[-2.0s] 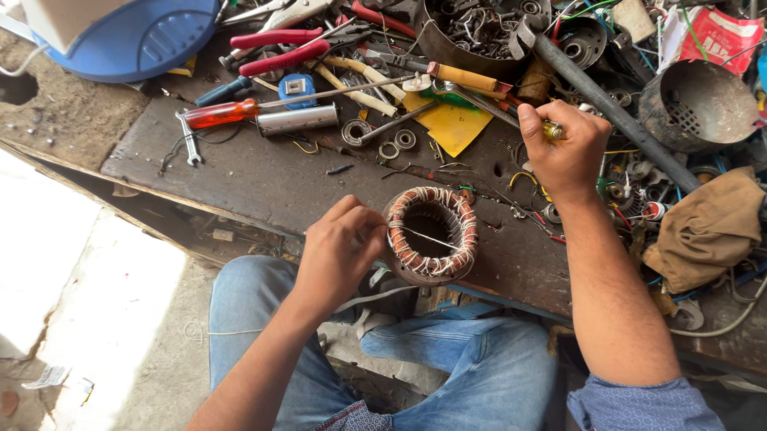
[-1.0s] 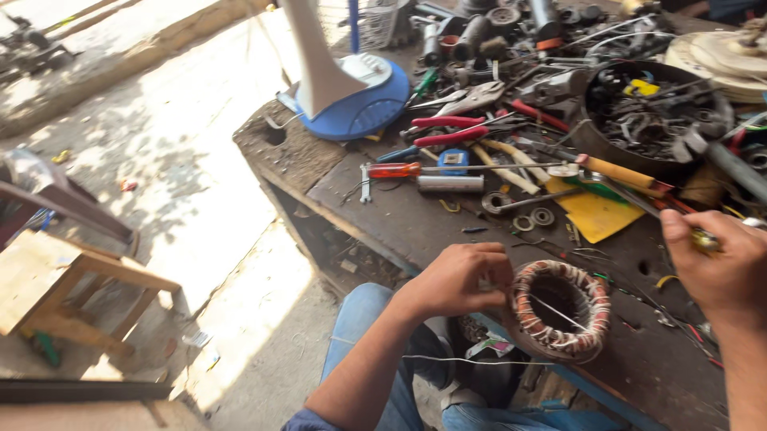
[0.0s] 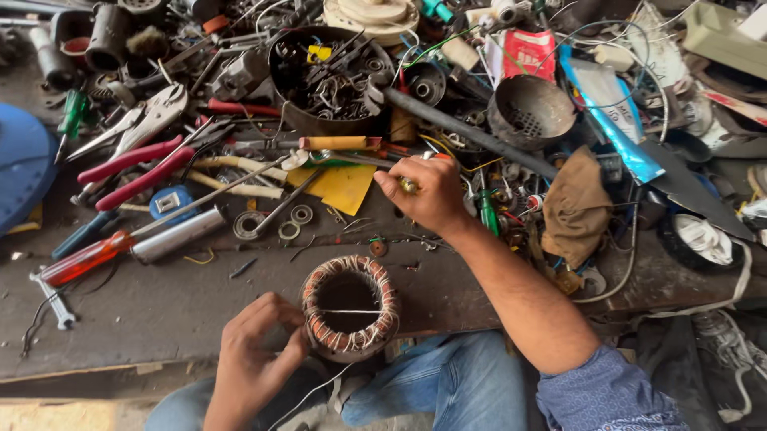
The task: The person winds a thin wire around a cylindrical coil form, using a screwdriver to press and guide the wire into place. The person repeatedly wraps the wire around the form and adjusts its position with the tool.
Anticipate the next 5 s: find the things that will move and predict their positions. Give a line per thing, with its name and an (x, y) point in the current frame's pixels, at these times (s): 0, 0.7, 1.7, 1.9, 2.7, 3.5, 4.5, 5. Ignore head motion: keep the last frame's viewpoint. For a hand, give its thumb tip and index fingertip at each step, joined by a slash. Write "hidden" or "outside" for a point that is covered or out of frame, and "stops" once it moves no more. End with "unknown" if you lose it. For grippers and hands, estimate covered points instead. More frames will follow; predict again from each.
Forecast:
yellow-handled screwdriver: (407, 186) (407, 184) (407, 187) (405, 188) (402, 187) (394, 198) stops
thin white binding string: (321, 385) (290, 339) (295, 321) (297, 319) (293, 316) (291, 323) (258, 325) (135, 357)
left hand: (301, 334)/(297, 323) (292, 338)/(288, 323) (283, 333)/(285, 320) (290, 329)/(290, 313) (285, 329)/(286, 310) (286, 316)/(282, 305) (241, 318)/(225, 285) outside
right hand: (375, 174)/(392, 180) (376, 173)/(393, 180) (375, 173)/(392, 182) (373, 175)/(389, 183) (380, 177)/(390, 193) (405, 173)/(395, 195) (397, 177)/(390, 201) (398, 170)/(389, 194)

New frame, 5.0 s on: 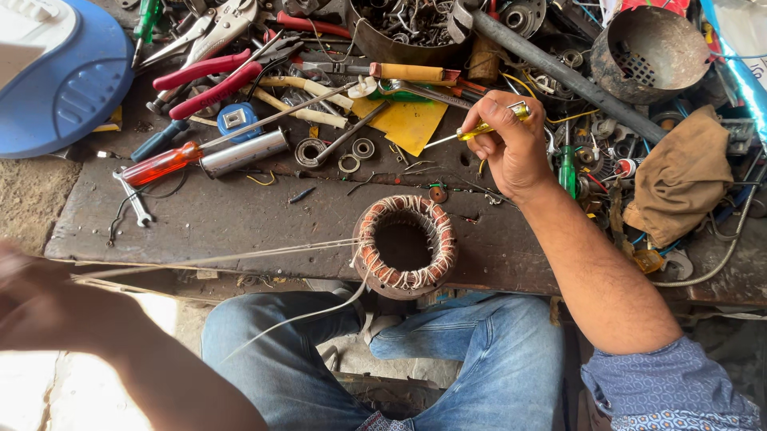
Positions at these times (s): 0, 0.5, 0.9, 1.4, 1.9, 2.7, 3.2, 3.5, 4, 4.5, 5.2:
yellow-handled screwdriver: (477, 131) (472, 134) (474, 133) (471, 136) (469, 137) (467, 137) (466, 138) stops
thin white binding string: (216, 259) (313, 295) (320, 287) (327, 275) (355, 256) (332, 280) (310, 286) (290, 249) (237, 260) (241, 265) (327, 247)
left hand: (49, 235)/(10, 241) (63, 227)/outside (351, 258)/(350, 238) (338, 234)/(332, 227) (355, 251)/(355, 239) (353, 237)/(354, 212) (289, 247)/(295, 224) (214, 193)/(148, 147) (357, 246)/(357, 229) (354, 232)/(353, 222) (310, 248)/(318, 235)
right hand: (488, 104)/(471, 132) (481, 107)/(468, 136) (485, 109)/(471, 136) (479, 112)/(467, 139) (477, 113)/(466, 141) (477, 113)/(462, 135) (476, 117)/(462, 137) (472, 119)/(460, 141) (486, 114)/(468, 137) stops

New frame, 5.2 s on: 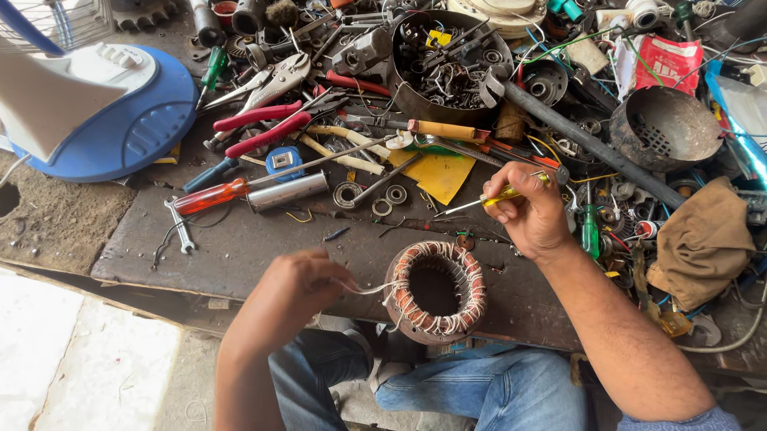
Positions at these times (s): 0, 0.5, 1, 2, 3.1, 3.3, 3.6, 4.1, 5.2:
yellow-handled screwdriver: (495, 200) (499, 194) (496, 198) (483, 203) (444, 255) (445, 257) (453, 235) (456, 202) (504, 208)
thin white binding string: (357, 289) (273, 268) (342, 295) (283, 284) (336, 299) (339, 309) (315, 259) (390, 282) (438, 262)
left hand: (342, 288)/(349, 276) (141, 242)/(139, 251) (370, 307)/(365, 260) (192, 258)/(165, 229) (347, 228)/(341, 230) (356, 236)/(348, 236) (389, 314)/(372, 299) (389, 267)/(385, 263) (346, 251)/(336, 231)
right hand: (519, 174)/(497, 194) (523, 171)/(501, 190) (518, 174)/(498, 192) (490, 187)/(477, 198) (454, 241)/(447, 251) (456, 242)/(450, 251) (469, 219)/(460, 224) (477, 208)/(457, 203) (514, 233)/(513, 216)

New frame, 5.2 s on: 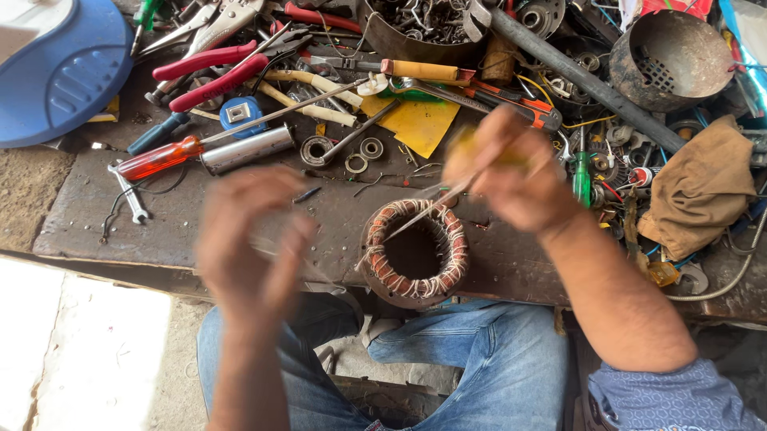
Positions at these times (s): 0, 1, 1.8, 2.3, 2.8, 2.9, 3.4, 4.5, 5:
yellow-handled screwdriver: (485, 156) (624, 46) (558, 66) (522, 77) (517, 78) (516, 74) (513, 78) (515, 77) (512, 83)
thin white binding string: (413, 219) (505, 219) (498, 227) (510, 227) (541, 223) (539, 225) (503, 230) stops
left hand: (309, 211)/(296, 189) (362, 260)/(367, 243) (360, 266)/(359, 250) (368, 267)/(360, 260) (362, 274)/(361, 259) (360, 276)/(359, 260) (364, 260)/(364, 246) (368, 268)/(360, 249) (381, 298)/(387, 282)
right hand: (496, 183)/(495, 164) (592, 53)/(599, 58) (528, 81)/(537, 81) (498, 94)/(505, 91) (492, 97)/(498, 92) (491, 98)/(498, 92) (489, 99)/(496, 94) (492, 95)/(498, 95) (486, 104)/(494, 101)

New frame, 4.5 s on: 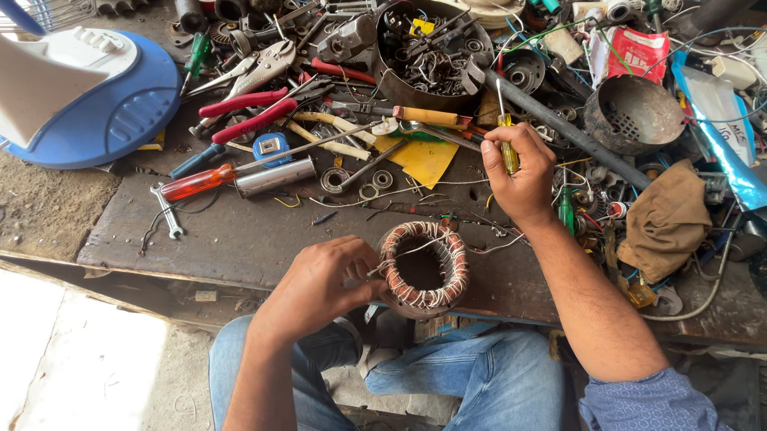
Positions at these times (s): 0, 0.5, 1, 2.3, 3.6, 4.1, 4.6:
cylindrical stator with copper coils: (422, 268) (428, 277) (443, 280) stops
yellow-handled screwdriver: (506, 126) (503, 131) (571, 148) (458, 347) (560, 209) (497, 151) (504, 143)
left hand: (380, 285)/(372, 268) (392, 311)/(397, 296) (391, 258)/(380, 244) (406, 257)/(388, 245) (420, 286)/(393, 248) (400, 290)/(382, 281) (419, 312)/(412, 305)
right hand: (487, 140)/(492, 140) (482, 147)/(488, 145) (552, 188)/(556, 169) (449, 353)/(455, 334) (572, 209)/(572, 207) (500, 156)/(509, 140) (508, 145)/(520, 130)

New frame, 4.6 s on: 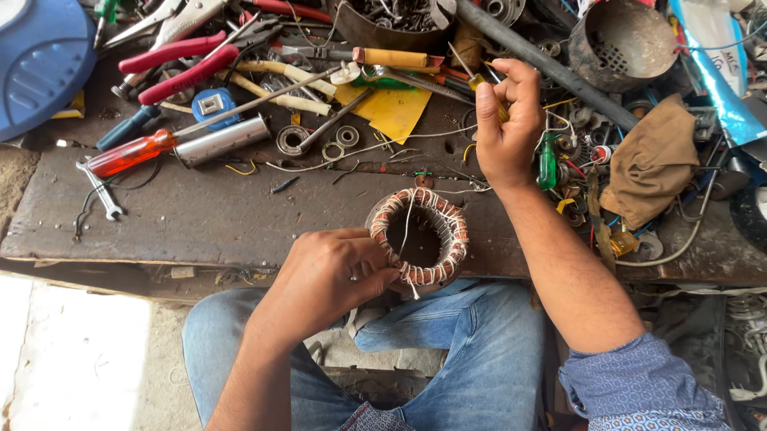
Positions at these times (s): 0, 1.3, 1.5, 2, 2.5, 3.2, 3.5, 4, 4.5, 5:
yellow-handled screwdriver: (479, 84) (496, 71) (496, 74) (480, 86) (475, 90) stops
thin white binding string: (461, 192) (416, 208) (414, 236) (229, 236) (282, 254) (369, 283) (336, 274) (225, 290) (220, 283) (218, 276)
left hand: (391, 278)/(384, 271) (375, 253)/(374, 224) (302, 253)/(316, 197) outside unknown
right hand: (483, 86)/(497, 67) (504, 69)/(512, 61) (501, 70)/(507, 64) (489, 74)/(490, 85) (483, 76)/(487, 89) (487, 76)/(490, 89) (489, 76)/(491, 89) (485, 79)/(489, 82) stops

